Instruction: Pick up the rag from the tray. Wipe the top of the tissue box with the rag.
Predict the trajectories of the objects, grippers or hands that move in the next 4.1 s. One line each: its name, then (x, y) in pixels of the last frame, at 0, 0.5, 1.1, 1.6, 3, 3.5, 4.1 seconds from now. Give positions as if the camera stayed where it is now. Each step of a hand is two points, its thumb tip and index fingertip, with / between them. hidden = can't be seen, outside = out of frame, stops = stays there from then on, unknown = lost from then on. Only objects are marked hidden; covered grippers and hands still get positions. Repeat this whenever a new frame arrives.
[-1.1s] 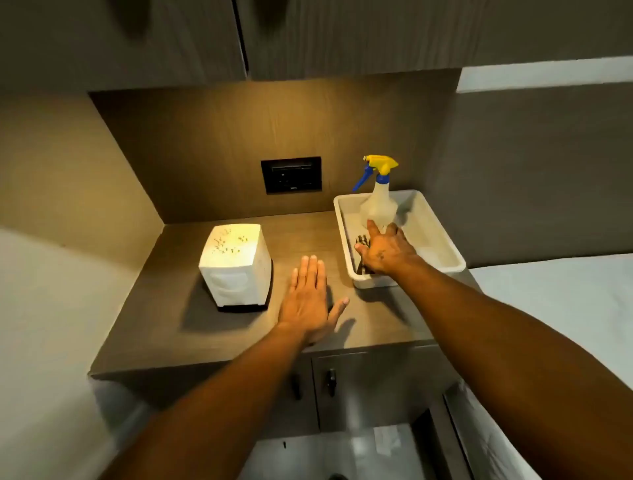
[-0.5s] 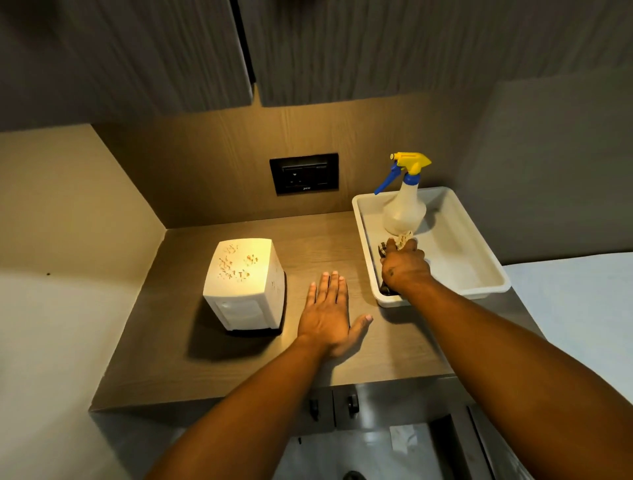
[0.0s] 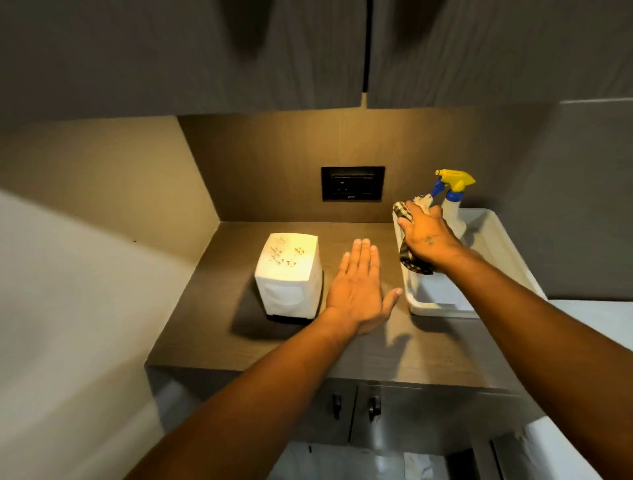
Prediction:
checkered rag: (412, 238) (333, 247) (301, 248) (301, 248) (305, 264) (311, 248) (336, 258)
left hand: (400, 285)/(372, 243) (292, 279)/(248, 231) (296, 301)/(271, 237) (297, 302)/(277, 242) stops
right hand: (406, 219)/(406, 208) (316, 234)/(317, 220) (288, 245)/(293, 230) (292, 243)/(292, 225) (307, 278)/(299, 247) (296, 233)/(299, 223) (322, 231)/(326, 245)

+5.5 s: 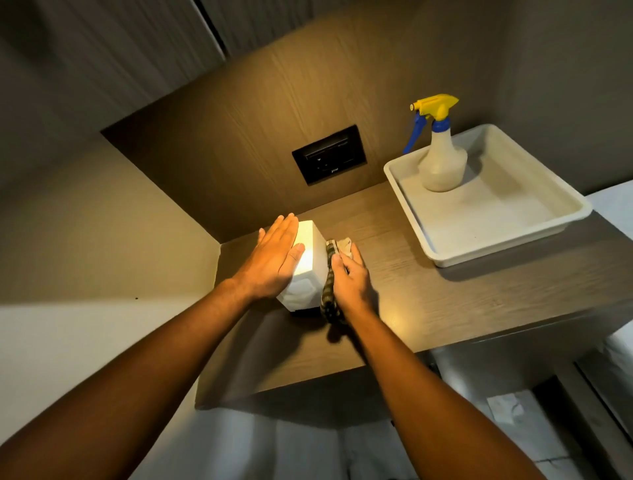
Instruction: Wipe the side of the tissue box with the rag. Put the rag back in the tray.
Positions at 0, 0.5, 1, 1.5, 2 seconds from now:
checkered rag: (333, 279) (330, 278) (334, 283) (419, 225) (432, 218)
left hand: (300, 246)/(295, 218) (300, 246)/(296, 218) (301, 245)/(295, 219) (349, 237)/(324, 198) (415, 276)/(384, 251)
right hand: (339, 253)/(346, 246) (335, 258)/(347, 241) (339, 262)/(346, 250) (424, 193)/(425, 181) (432, 213)/(432, 201)

